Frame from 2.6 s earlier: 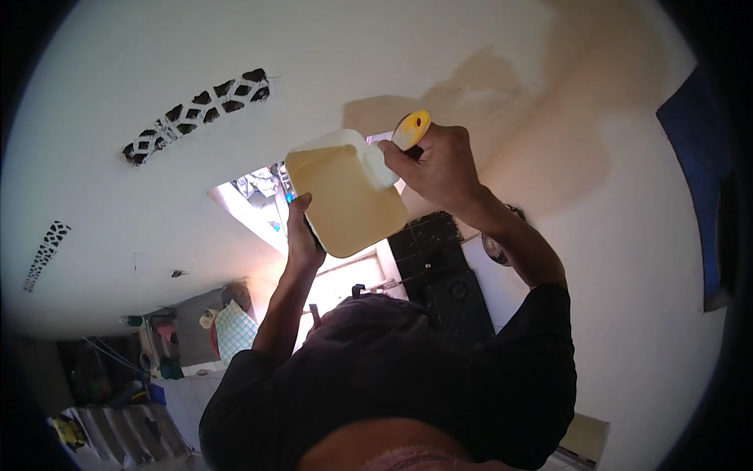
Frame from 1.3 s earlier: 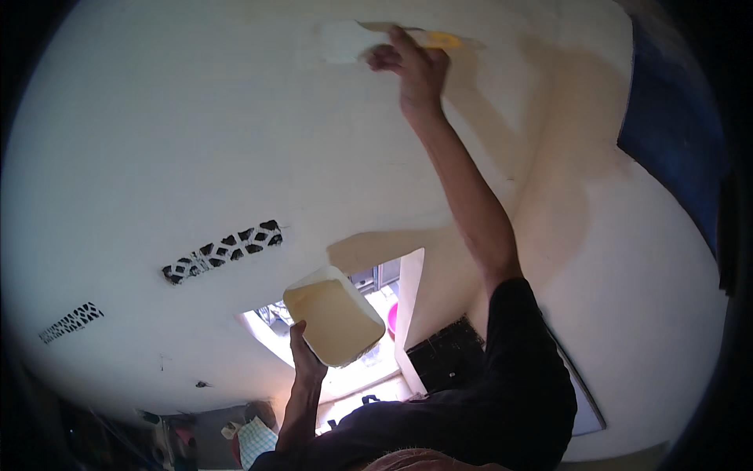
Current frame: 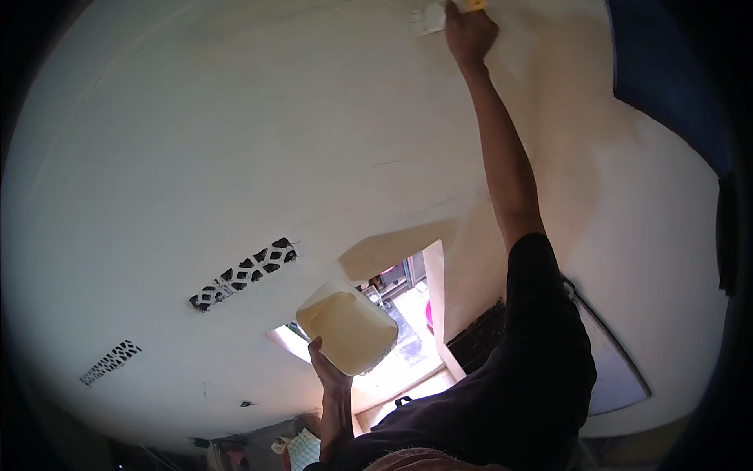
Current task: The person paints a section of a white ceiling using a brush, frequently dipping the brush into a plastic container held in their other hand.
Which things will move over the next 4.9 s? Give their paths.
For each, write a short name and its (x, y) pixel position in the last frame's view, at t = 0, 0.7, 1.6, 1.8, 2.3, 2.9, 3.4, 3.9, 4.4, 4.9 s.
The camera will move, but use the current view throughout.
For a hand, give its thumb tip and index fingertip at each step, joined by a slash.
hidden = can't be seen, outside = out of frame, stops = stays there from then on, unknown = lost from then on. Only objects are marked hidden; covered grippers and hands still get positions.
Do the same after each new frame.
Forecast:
square plastic paint container: (346, 329) (348, 330) (349, 328) (350, 332) (386, 328) (388, 329) (387, 327) (375, 318) (378, 321) (371, 321)
yellow-handled paintbrush: (447, 12) (332, 19) (373, 18) (427, 69) (375, 275) (375, 277) (373, 284) (379, 319) (389, 281) (384, 264)
left hand: (318, 338)/(333, 322) (321, 338)/(335, 323) (319, 332)/(336, 320) (323, 337)/(339, 326) (350, 331)/(369, 321) (356, 332)/(375, 321) (354, 333)/(376, 321) (347, 326)/(367, 314) (347, 328)/(366, 318) (339, 327)/(356, 314)
right hand: (437, 2)/(447, 24) (340, 4)/(357, 15) (384, 0)/(399, 14) (472, 27)/(473, 49) (370, 279)/(379, 276) (369, 280)/(381, 277) (377, 289)/(377, 277) (372, 316)/(377, 316) (383, 280)/(393, 279) (389, 239)/(393, 248)

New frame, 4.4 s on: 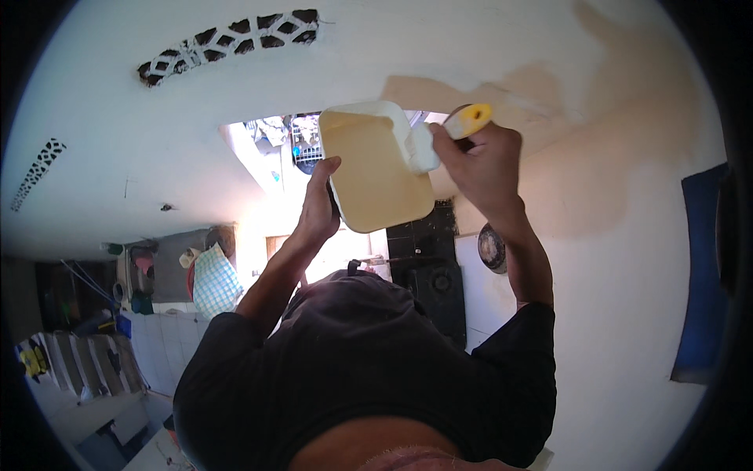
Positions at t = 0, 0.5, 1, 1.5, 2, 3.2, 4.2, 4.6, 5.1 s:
square plastic paint container: (376, 167) (368, 162) (352, 159) (344, 163) (324, 165) (351, 159) (332, 164) (328, 164) (325, 168)
yellow-handled paintbrush: (442, 133) (462, 113) hidden hidden outside (631, 36) hidden (652, 40) outside
left hand: (335, 159)/(360, 156) (326, 154)/(351, 145) (311, 158)/(335, 143) (299, 166)/(323, 150) (284, 168)/(308, 149) (307, 158)/(332, 143) (293, 164)/(318, 151) (288, 164)/(315, 150) (284, 168)/(310, 155)
right hand: (436, 127)/(446, 134) (488, 90)/(481, 103) unknown

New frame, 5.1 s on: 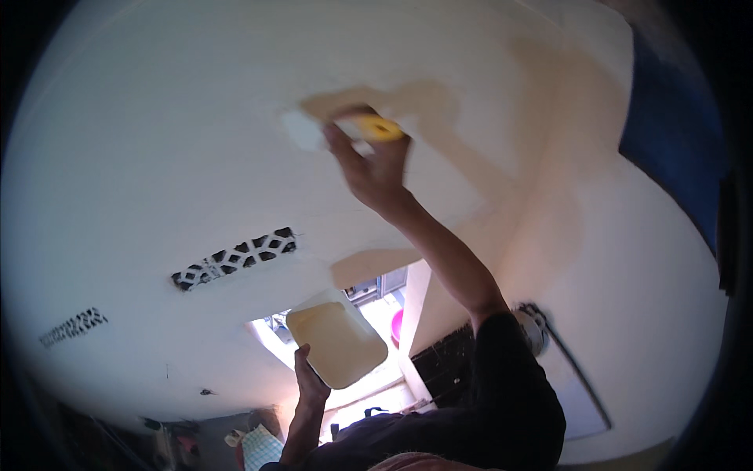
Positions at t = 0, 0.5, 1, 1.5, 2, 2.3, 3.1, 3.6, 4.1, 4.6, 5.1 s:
square plastic paint container: (335, 339) (335, 344) (335, 346) (335, 352) (338, 353) (345, 355) (350, 354) (351, 350) (349, 347) (350, 342) (352, 339)
yellow-handled paintbrush: (341, 127) (431, 269) (436, 272) (423, 278) (356, 300) (326, 321) (333, 315) (356, 302) (368, 305) (380, 330) (369, 297)
left hand: (305, 346)/(322, 333) (306, 354)/(321, 345) (307, 358)/(323, 345) (306, 364)/(323, 350) (307, 365)/(326, 352) (317, 365)/(326, 354) (317, 365)/(333, 353) (321, 360)/(337, 349) (319, 356)/(335, 344) (319, 351)/(337, 338) (323, 347)/(340, 336)
right hand: (329, 130)/(334, 127) (447, 263)/(443, 261) (456, 265)/(450, 265) (442, 269)/(434, 268) (357, 296)/(356, 293) (320, 322)/(332, 321) (334, 323)/(331, 314) (349, 307)/(353, 298) (355, 313)/(364, 306) (376, 323)/(378, 325) (372, 306)/(376, 294)

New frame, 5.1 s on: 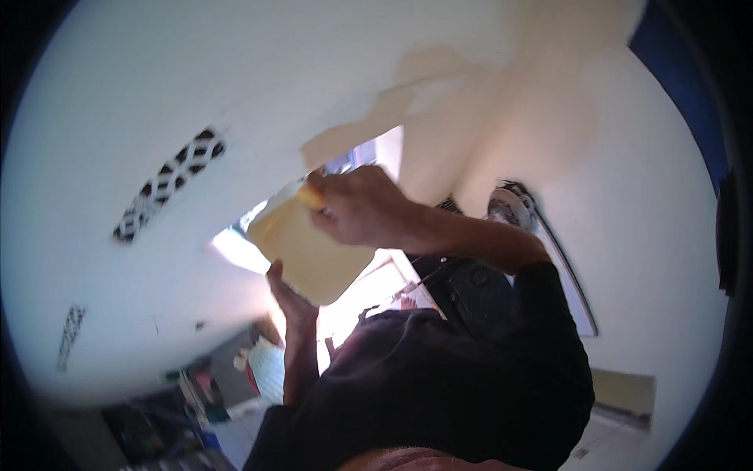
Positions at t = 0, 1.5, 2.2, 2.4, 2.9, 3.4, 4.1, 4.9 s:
square plastic paint container: (311, 244) (329, 233) (329, 232) (335, 224) (336, 224) (343, 226) (338, 218) (307, 218)
yellow-handled paintbrush: (308, 195) (326, 181) (341, 153) (346, 158) (355, 147) (347, 150) (462, 27) outside
left hand: (278, 261)/(297, 242) (293, 250)/(312, 231) (289, 244)/(310, 226) (296, 238)/(314, 221) (298, 237)/(318, 219) (304, 236)/(324, 216) (301, 233)/(317, 210) (274, 236)/(287, 212)
right hand: (314, 207)/(317, 189) (314, 185)/(326, 178) (345, 131)/(346, 143) (340, 156)/(349, 157) (339, 159)/(351, 151) (341, 158)/(346, 152) (481, 24)/(473, 22) outside

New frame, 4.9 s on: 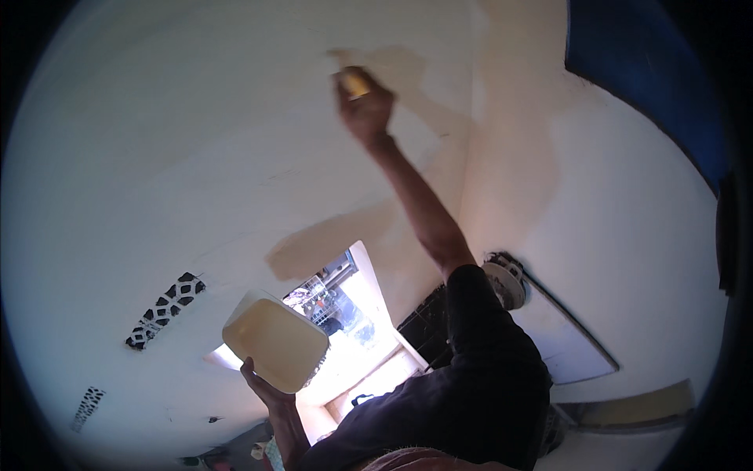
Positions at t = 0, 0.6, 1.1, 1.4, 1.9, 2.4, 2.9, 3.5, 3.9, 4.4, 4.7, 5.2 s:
square plastic paint container: (275, 341) (274, 343) (276, 345) (275, 344) (264, 356) (254, 365) (252, 370) (254, 367) (253, 372) (251, 376) stops
yellow-handled paintbrush: (352, 80) (465, 56) (318, 109) (456, 55) (239, 156) (443, 116) (284, 220) (434, 104) (196, 216) (389, 121) (285, 190) (204, 348)
left hand: (248, 358)/(260, 337) (246, 360)/(258, 339) (248, 362)/(260, 340) (244, 363)/(257, 343) (237, 373)/(250, 353) (226, 380)/(240, 360) stops
right hand: (344, 77)/(350, 72) (456, 50)/(458, 60) (324, 106)/(326, 102) (446, 53)/(445, 62) (236, 161)/(241, 148) (438, 108)/(436, 119) (283, 221)/(286, 212) (424, 101)/(424, 107) (197, 219)/(198, 209) (378, 119)/(382, 119) (281, 190)/(287, 182) (197, 344)/(203, 341)

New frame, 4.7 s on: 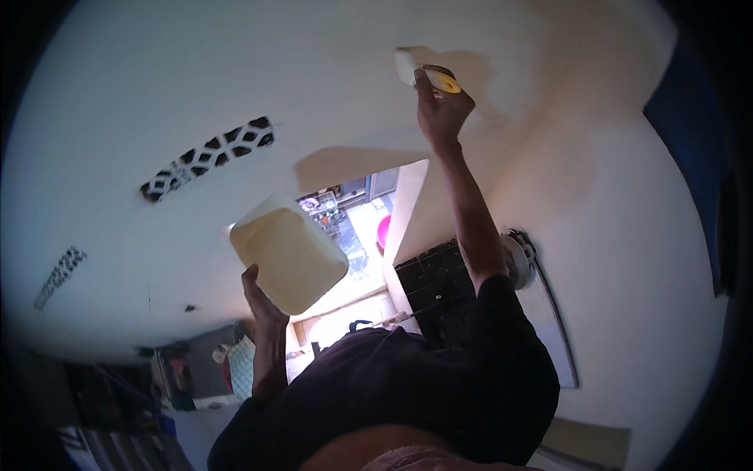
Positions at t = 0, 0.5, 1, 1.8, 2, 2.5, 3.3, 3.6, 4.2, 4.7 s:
square plastic paint container: (288, 254) (295, 259) (299, 263) (280, 264) (277, 265) (276, 268) (294, 257) (309, 258) (293, 252) (295, 257)
yellow-handled paintbrush: (425, 74) (288, 192) (269, 217) (255, 206) (246, 211) (234, 224) (274, 204) (278, 207) (293, 197) (261, 216)
left hand: (252, 267)/(270, 250) (262, 268)/(282, 252) (263, 274)/(282, 257) (246, 273)/(266, 258) (243, 273)/(264, 260) (244, 271)/(264, 260) (257, 260)/(278, 244) (270, 260)/(294, 247) (258, 261)/(281, 247) (258, 266)/(277, 253)
right hand: (423, 72)/(428, 70) (282, 184)/(287, 183) (263, 219)/(276, 214) (251, 212)/(258, 203) (241, 219)/(248, 212) (242, 234)/(237, 219) (274, 217)/(281, 204) (282, 220)/(281, 204) (285, 207)/(298, 200) (261, 225)/(264, 210)

